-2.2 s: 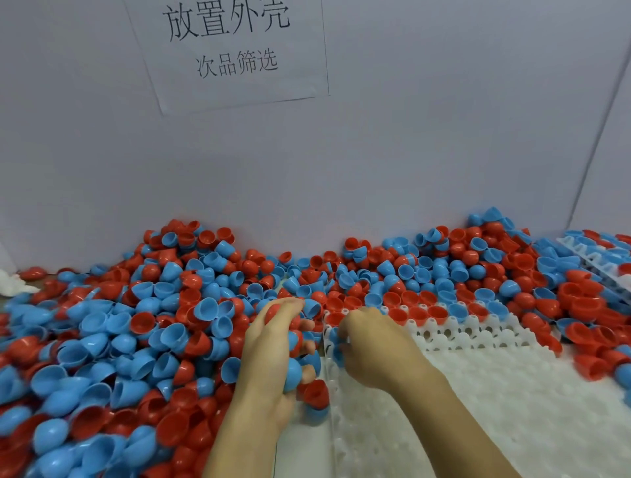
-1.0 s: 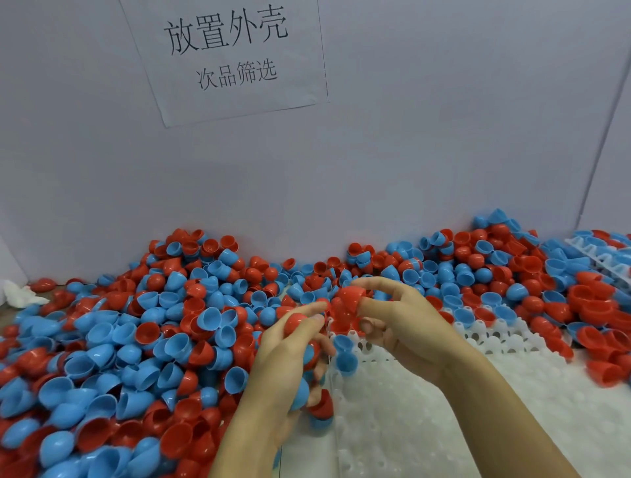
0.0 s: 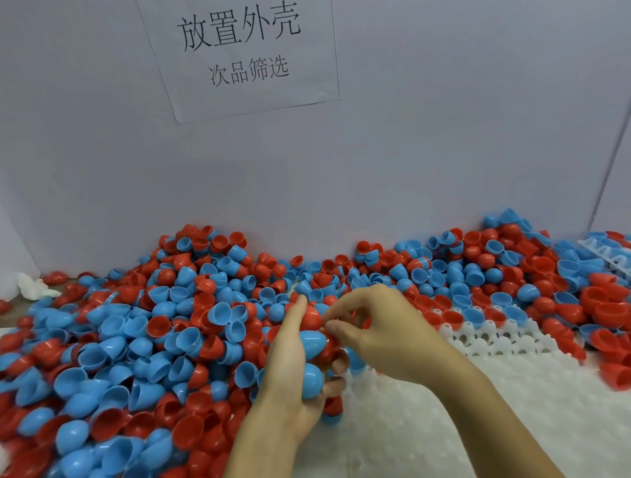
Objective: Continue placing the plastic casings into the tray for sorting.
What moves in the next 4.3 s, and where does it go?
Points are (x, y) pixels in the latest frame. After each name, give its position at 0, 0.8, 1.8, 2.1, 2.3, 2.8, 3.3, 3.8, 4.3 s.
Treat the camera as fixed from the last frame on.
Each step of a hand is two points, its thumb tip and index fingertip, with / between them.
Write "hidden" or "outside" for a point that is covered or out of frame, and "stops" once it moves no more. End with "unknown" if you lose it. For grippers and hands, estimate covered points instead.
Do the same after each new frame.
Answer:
handful of red and blue casings: (314, 355) (326, 360) (318, 366) (324, 348) (328, 347) (354, 324) (423, 349) stops
pair of red casings: (314, 319) (335, 323) (394, 309) (399, 349) stops
left hand: (313, 288)/(350, 322) (339, 293)/(367, 332) (322, 305)/(345, 326) (298, 298)/(332, 312) (300, 294)/(337, 312) (300, 290)/(332, 306) (313, 304)/(336, 312) (297, 268)/(289, 252) (273, 288)/(250, 250)
right hand: (324, 320)/(314, 319) (337, 326)/(339, 345) (395, 307)/(383, 303) (403, 348)/(391, 345) (374, 325)/(357, 305) (363, 324)/(348, 322) (427, 351)/(421, 345) (432, 320)/(416, 315) (428, 307)/(414, 299)

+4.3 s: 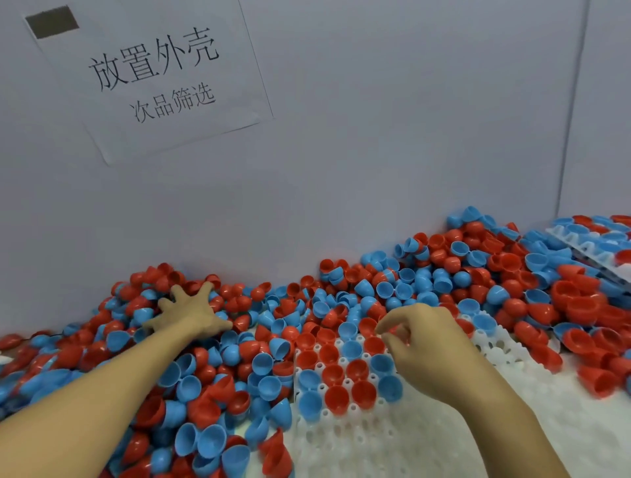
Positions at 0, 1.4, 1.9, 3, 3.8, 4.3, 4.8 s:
handful of red and blue casings: hidden (156, 293) (217, 349) (227, 333) (263, 331) (269, 334) (262, 333)
pair of blue casings: hidden hidden (223, 415) (277, 372) (356, 431) stops
blue casing: hidden hidden hidden (254, 339) (286, 347) (301, 337) (338, 332)
red casing: hidden hidden (233, 383) (249, 363) (274, 370) (283, 370) (279, 369)
blue casing: hidden hidden (218, 346) (230, 328) (268, 330) stops
pair of red casings: hidden (120, 262) (187, 330) (198, 314) (244, 307) (247, 311) (239, 312)
left hand: (234, 323)/(208, 284) (153, 256)/(149, 275) (217, 318)/(219, 340) (223, 307)/(228, 324) (268, 306)/(269, 325) (278, 305)/(290, 319) (270, 310)/(278, 318)
right hand: (386, 330)/(372, 321) (318, 334)/(304, 332) (265, 358)/(269, 364) (315, 336)/(312, 325) (367, 330)/(354, 315) (309, 328)/(302, 330) (343, 333)/(335, 328)

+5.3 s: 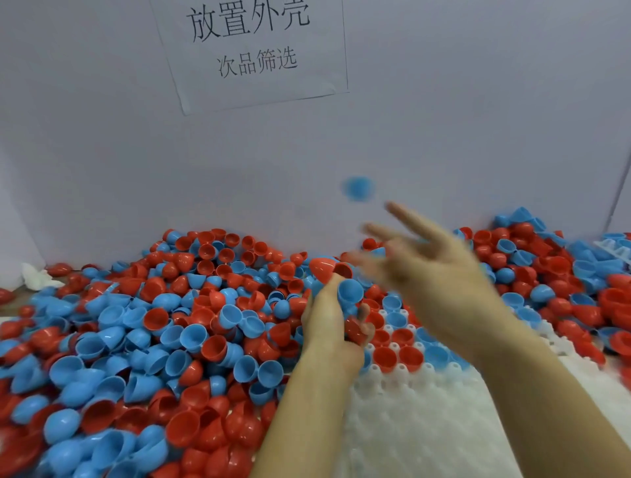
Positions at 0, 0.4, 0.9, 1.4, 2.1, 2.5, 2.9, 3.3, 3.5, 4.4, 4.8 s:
handful of red and blue casings: (344, 293) (334, 285) (335, 285) (343, 289) (338, 288) (349, 292) (370, 299) (378, 289) (377, 289) (355, 287) (355, 281)
red casing: (355, 329) (458, 303) (609, 266) hidden hidden hidden hidden hidden hidden hidden hidden
blue casing: (350, 292) (340, 285) (342, 284) (350, 288) (500, 262) (212, 226) hidden hidden hidden hidden hidden
pair of red casings: (330, 269) (317, 267) (318, 266) (327, 268) (329, 273) (341, 278) (384, 277) (421, 269) (419, 270) (380, 294) (383, 281)
pair of blue casings: hidden hidden hidden hidden hidden hidden hidden hidden hidden (400, 352) (407, 383)
left hand: (349, 278)/(355, 278) (344, 267)/(356, 275) (345, 266)/(347, 272) (351, 271)/(359, 276) (350, 269)/(345, 269) (365, 276)/(360, 275) (396, 291)/(396, 290) (399, 276)/(397, 274) (396, 278)/(395, 278) (378, 284)/(372, 276) (374, 269)/(371, 269)
right hand: (384, 245)/(391, 203) (346, 325)/(350, 303) (585, 252)/(547, 236) (363, 279)/(362, 266) (493, 268)/(502, 258) (380, 255)/(362, 233) (375, 259)/(371, 257) (434, 234)/(422, 241) (433, 242)/(421, 252) (377, 284)/(379, 286) (378, 284)/(388, 287)

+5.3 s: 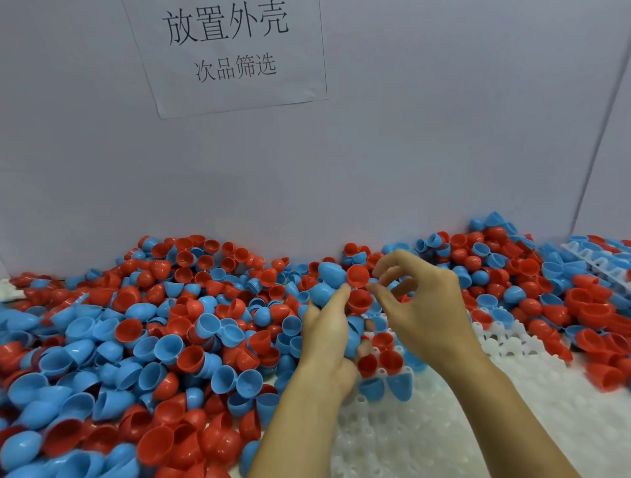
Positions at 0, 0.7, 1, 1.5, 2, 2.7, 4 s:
handful of red and blue casings: (332, 292) (343, 288) (344, 289) (350, 289) (349, 289) (366, 302) (356, 294)
pair of red casings: (359, 288) (464, 338) (458, 348) (457, 346) (459, 348) hidden (457, 346)
pair of blue casings: hidden hidden hidden hidden hidden (387, 274) (479, 342)
left hand: (351, 281)/(351, 282) (360, 289)/(355, 285) (361, 289)/(358, 285) (368, 292)/(365, 284) (365, 292)/(362, 285) (390, 294)/(392, 305) (372, 288)/(373, 290)
right hand: (365, 283)/(371, 274) (467, 336)/(453, 329) (466, 343)/(446, 336) (455, 338)/(441, 333) (452, 338)/(438, 331) (395, 264)/(393, 269) (486, 350)/(469, 332)

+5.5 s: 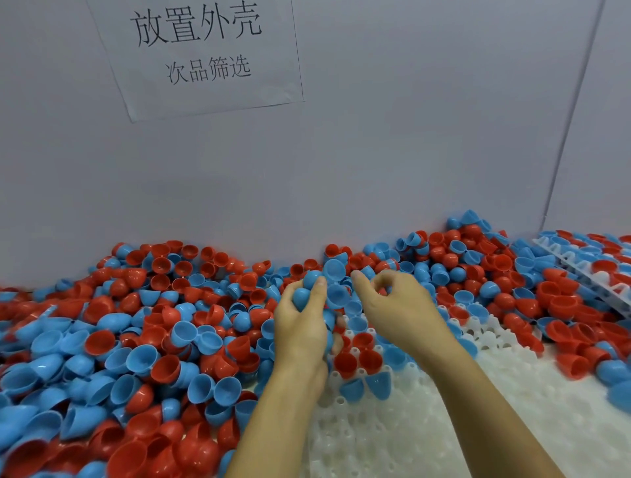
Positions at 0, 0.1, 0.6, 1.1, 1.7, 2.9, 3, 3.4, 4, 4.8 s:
handful of red and blue casings: (315, 294) (309, 295) (329, 299) (334, 308) (355, 311) (342, 349) (342, 350) (341, 350) (331, 341) (336, 304)
pair of blue casings: (336, 283) (330, 287) (484, 307) (480, 337) (480, 337) (480, 337) (480, 337) (480, 337) (480, 337) hidden
pair of blue casings: hidden hidden hidden hidden (368, 275) (513, 309) (514, 326) (505, 336) stops
left hand: (322, 275)/(327, 285) (318, 276)/(323, 286) (343, 283)/(345, 290) (350, 284)/(351, 289) (357, 277)/(369, 287) (354, 287)/(368, 306) (356, 289)/(369, 306) (357, 292)/(367, 308) (343, 297)/(355, 300) (330, 282)/(346, 284)
right hand: (350, 273)/(362, 300) (341, 287)/(346, 275) (476, 315)/(473, 302) (471, 308)/(453, 292) (367, 264)/(358, 279) (509, 313)/(514, 300) (523, 332)/(515, 317) (500, 327)/(488, 318) (496, 327)/(488, 324) (343, 282)/(338, 278)

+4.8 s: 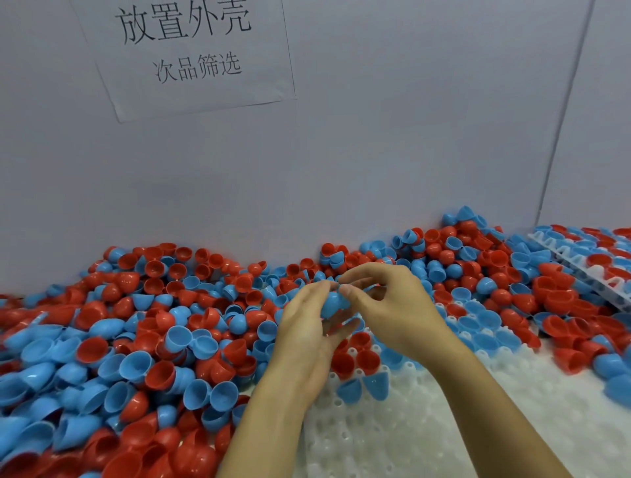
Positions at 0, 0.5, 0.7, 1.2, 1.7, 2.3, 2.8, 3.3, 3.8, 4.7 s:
handful of red and blue casings: (333, 305) (328, 321) (333, 325) hidden hidden hidden hidden hidden hidden hidden
pair of blue casings: (363, 388) (363, 388) (363, 388) (363, 388) (351, 369) (323, 407) stops
pair of blue casings: hidden (347, 296) (348, 289) (366, 296) (393, 284) (361, 296) (355, 300) (319, 302) (325, 295) (353, 403)
left hand: (327, 283)/(342, 284) (338, 299)/(342, 286) (340, 296)/(346, 287) (298, 292)/(307, 285) (350, 370)/(359, 362) (296, 439)/(323, 441) (294, 365)/(321, 374) (311, 303)/(317, 292) (317, 296)/(327, 291) (236, 349)/(212, 319)
right hand: (339, 283)/(334, 278) (360, 278)/(349, 271) (368, 278)/(354, 273) (389, 294)/(370, 288) (412, 286)/(395, 275) (387, 289)/(367, 282) (380, 291)/(360, 285) (326, 287)/(331, 275) (320, 300)/(317, 281) (339, 359)/(333, 353)

